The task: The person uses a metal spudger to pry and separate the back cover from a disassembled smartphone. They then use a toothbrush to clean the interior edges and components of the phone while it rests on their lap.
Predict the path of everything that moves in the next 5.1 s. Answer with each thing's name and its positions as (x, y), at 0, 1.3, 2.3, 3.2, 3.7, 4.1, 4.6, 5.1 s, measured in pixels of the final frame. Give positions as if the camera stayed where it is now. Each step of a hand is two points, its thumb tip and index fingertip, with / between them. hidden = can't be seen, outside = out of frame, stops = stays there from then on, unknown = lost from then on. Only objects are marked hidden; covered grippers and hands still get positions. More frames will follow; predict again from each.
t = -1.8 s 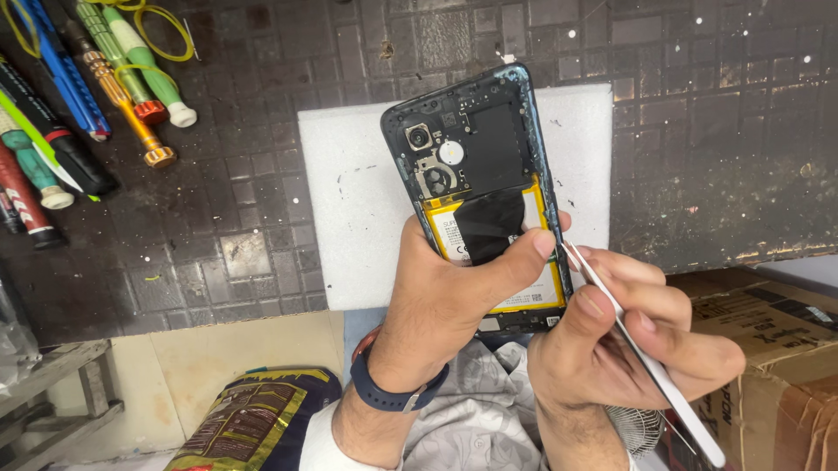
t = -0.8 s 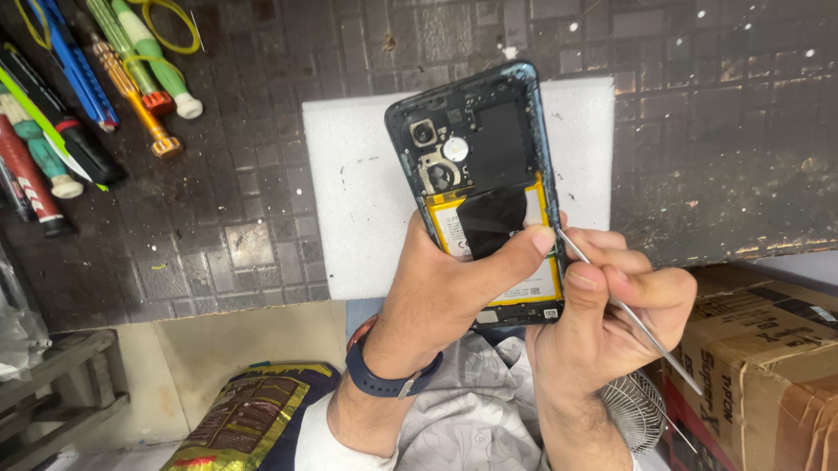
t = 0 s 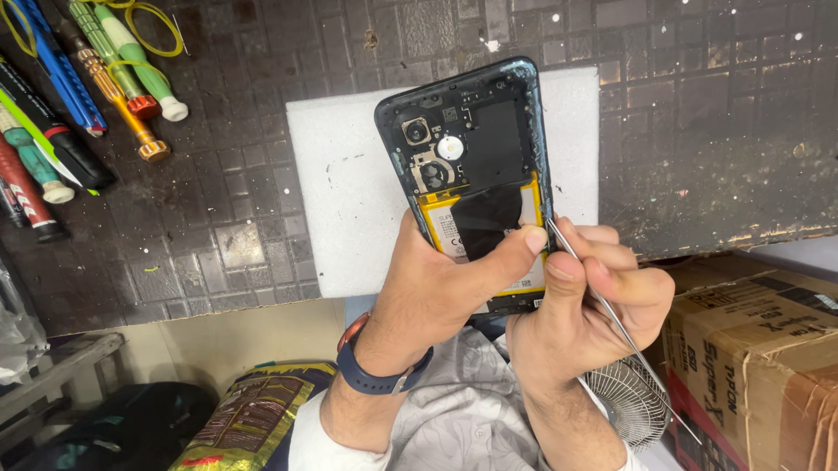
opened smartphone with exposed battery: (471, 194) (471, 203) (474, 202) (474, 204) (489, 197) (517, 208) (536, 226) (513, 208)
metal tweezers: (610, 314) (682, 319) (629, 332) (616, 324) (653, 408) (620, 321) (605, 296) (626, 270)
left hand: (536, 237)/(530, 224) (533, 244)/(530, 207) (533, 249)/(519, 227) (528, 251)/(519, 219) (532, 257)/(531, 229) (540, 267)/(553, 229) (544, 283)/(549, 222) (540, 273)/(551, 241)
right hand: (564, 253)/(595, 277) (619, 295)/(646, 281) (579, 269)/(633, 288) (562, 269)/(604, 283) (597, 272)/(630, 257) (571, 227)/(591, 220) (572, 232)/(602, 237) (590, 219)/(611, 220)

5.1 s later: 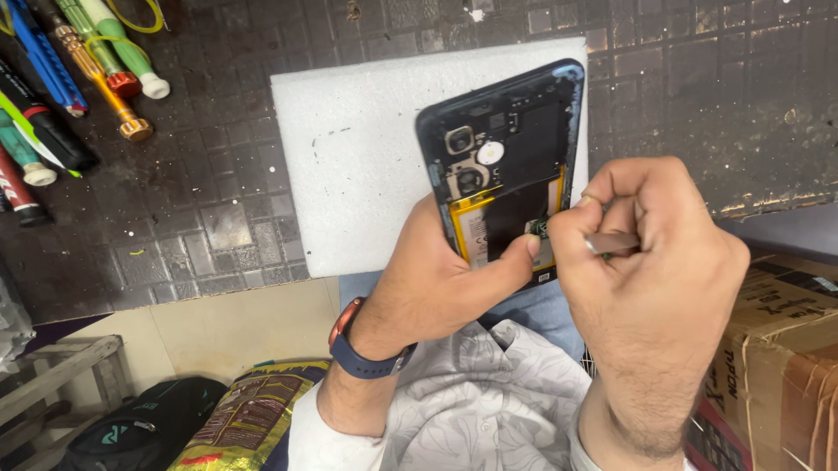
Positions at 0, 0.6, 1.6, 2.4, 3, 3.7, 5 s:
opened smartphone with exposed battery: (504, 186) (532, 198) (483, 182) (456, 198) (477, 210) (426, 186) (434, 179)
metal tweezers: (618, 243) (625, 288) (666, 318) (691, 213) (705, 155) (738, 169) (586, 308)
white foam pad: (435, 162) (435, 162) (435, 162) (435, 162) (435, 162) (435, 162) (434, 184)
left hand: (533, 251)/(543, 218) (539, 254)/(538, 189) (524, 244)/(518, 210) (493, 247)/(489, 222) (526, 244)/(510, 210) (470, 189)/(453, 125) (439, 250)/(421, 130)
right hand: (581, 193)/(602, 193) (578, 210)/(601, 199) (523, 273)/(530, 268) (585, 266)/(580, 254) (673, 121)/(649, 162) (689, 123)/(682, 126) (528, 313)/(534, 266)

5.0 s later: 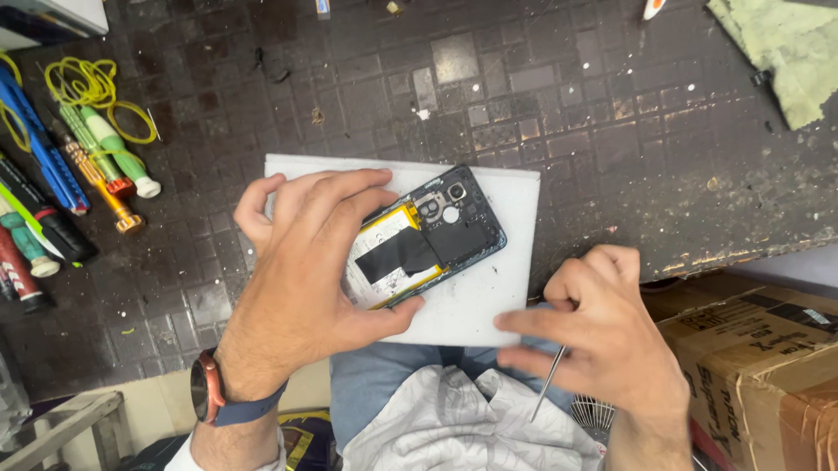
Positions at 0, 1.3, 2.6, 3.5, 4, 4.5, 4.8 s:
opened smartphone with exposed battery: (403, 246) (418, 249) (423, 260) stops
metal tweezers: (558, 360) (624, 345) (649, 213) (609, 159) (638, 187) (655, 257) (649, 257)
white foam pad: (399, 254) (414, 236) stops
left hand: (412, 310)/(388, 204) (430, 310)/(419, 199) (503, 247)/(504, 186) (503, 242)/(499, 184) (502, 244)/(499, 187) stops
right hand: (505, 366)/(505, 321) (564, 292)/(601, 262) (572, 221)/(579, 223) (562, 200)/(559, 213) (576, 220)/(570, 228) (595, 256)/(589, 255) (580, 262)/(575, 259)

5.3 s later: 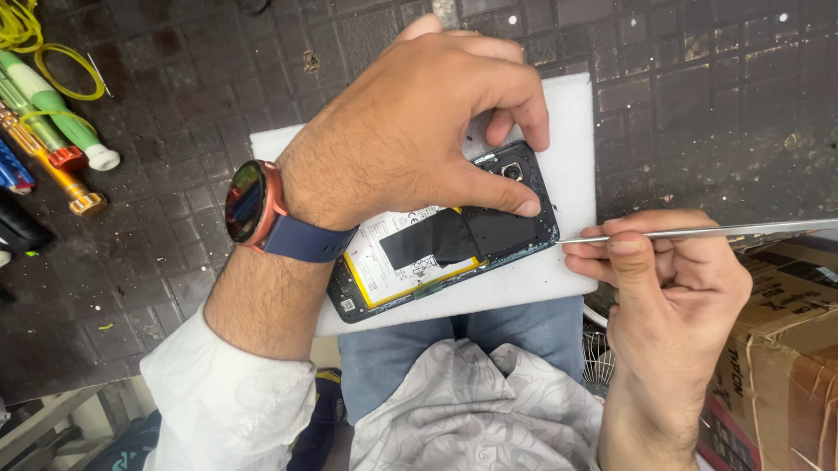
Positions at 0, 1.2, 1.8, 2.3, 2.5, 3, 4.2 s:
metal tweezers: (700, 233) (689, 228) (691, 243) (715, 255) (703, 264) (679, 208) (673, 243)
left hand: (530, 215)/(528, 151) (529, 215)/(527, 148) (536, 215)/(519, 155) (547, 227)/(543, 167) (554, 244)/(550, 198) (565, 204)/(548, 189) (547, 213)/(528, 178)
right hand: (624, 224)/(617, 230) (585, 230)/(582, 226) (592, 236)/(590, 238) (638, 223)/(658, 210) (605, 220)/(632, 225) (677, 215)/(700, 216) (612, 243)/(639, 245)

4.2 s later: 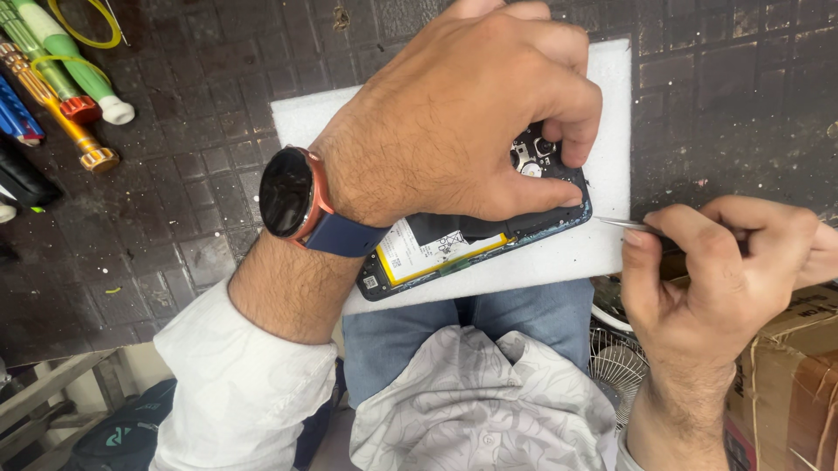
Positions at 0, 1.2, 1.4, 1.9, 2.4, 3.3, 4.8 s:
metal tweezers: (694, 235) (694, 227) (678, 224) (669, 234) (651, 250) (684, 230) (652, 227)
left hand: (573, 196)/(557, 158) (572, 201)/(554, 155) (570, 203)/(552, 159) (574, 204)/(549, 160) (576, 206)/(552, 165) (576, 211)/(551, 166) (560, 180)/(571, 144)
right hand: (630, 234)/(658, 236) (626, 221)/(649, 219) (614, 217)/(641, 218) (607, 214)/(625, 214) (562, 243)/(601, 236) (628, 214)/(632, 222) (622, 218)/(640, 194)

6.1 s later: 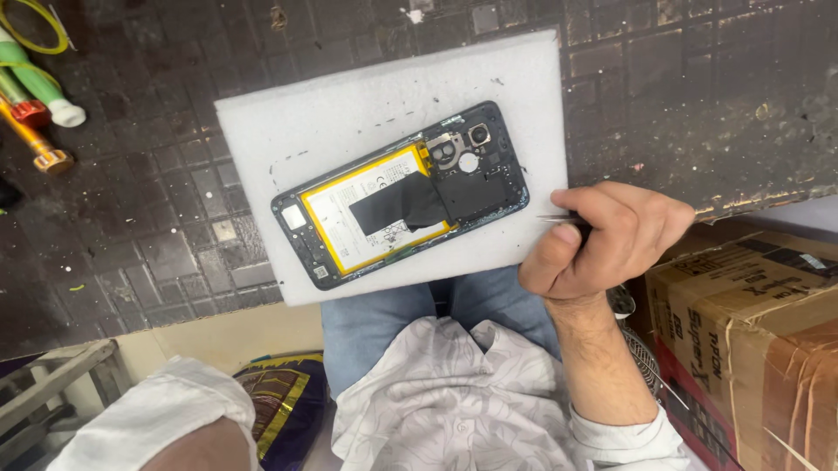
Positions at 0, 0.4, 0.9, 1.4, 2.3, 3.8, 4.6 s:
metal tweezers: (584, 222) (567, 227) (589, 230) hidden hidden hidden hidden
left hand: outside (497, 379)/(539, 360) (474, 73)/(477, 64) (472, 73)/(459, 60) (468, 118)/(456, 104) (469, 119)/(459, 108) (461, 112)/(455, 102)
right hand: (570, 219)/(567, 198) (559, 214)/(555, 195) (568, 219)/(574, 211) (603, 233)/(602, 231) (599, 239)/(600, 221) (594, 256)/(584, 238) (591, 256)/(579, 240)

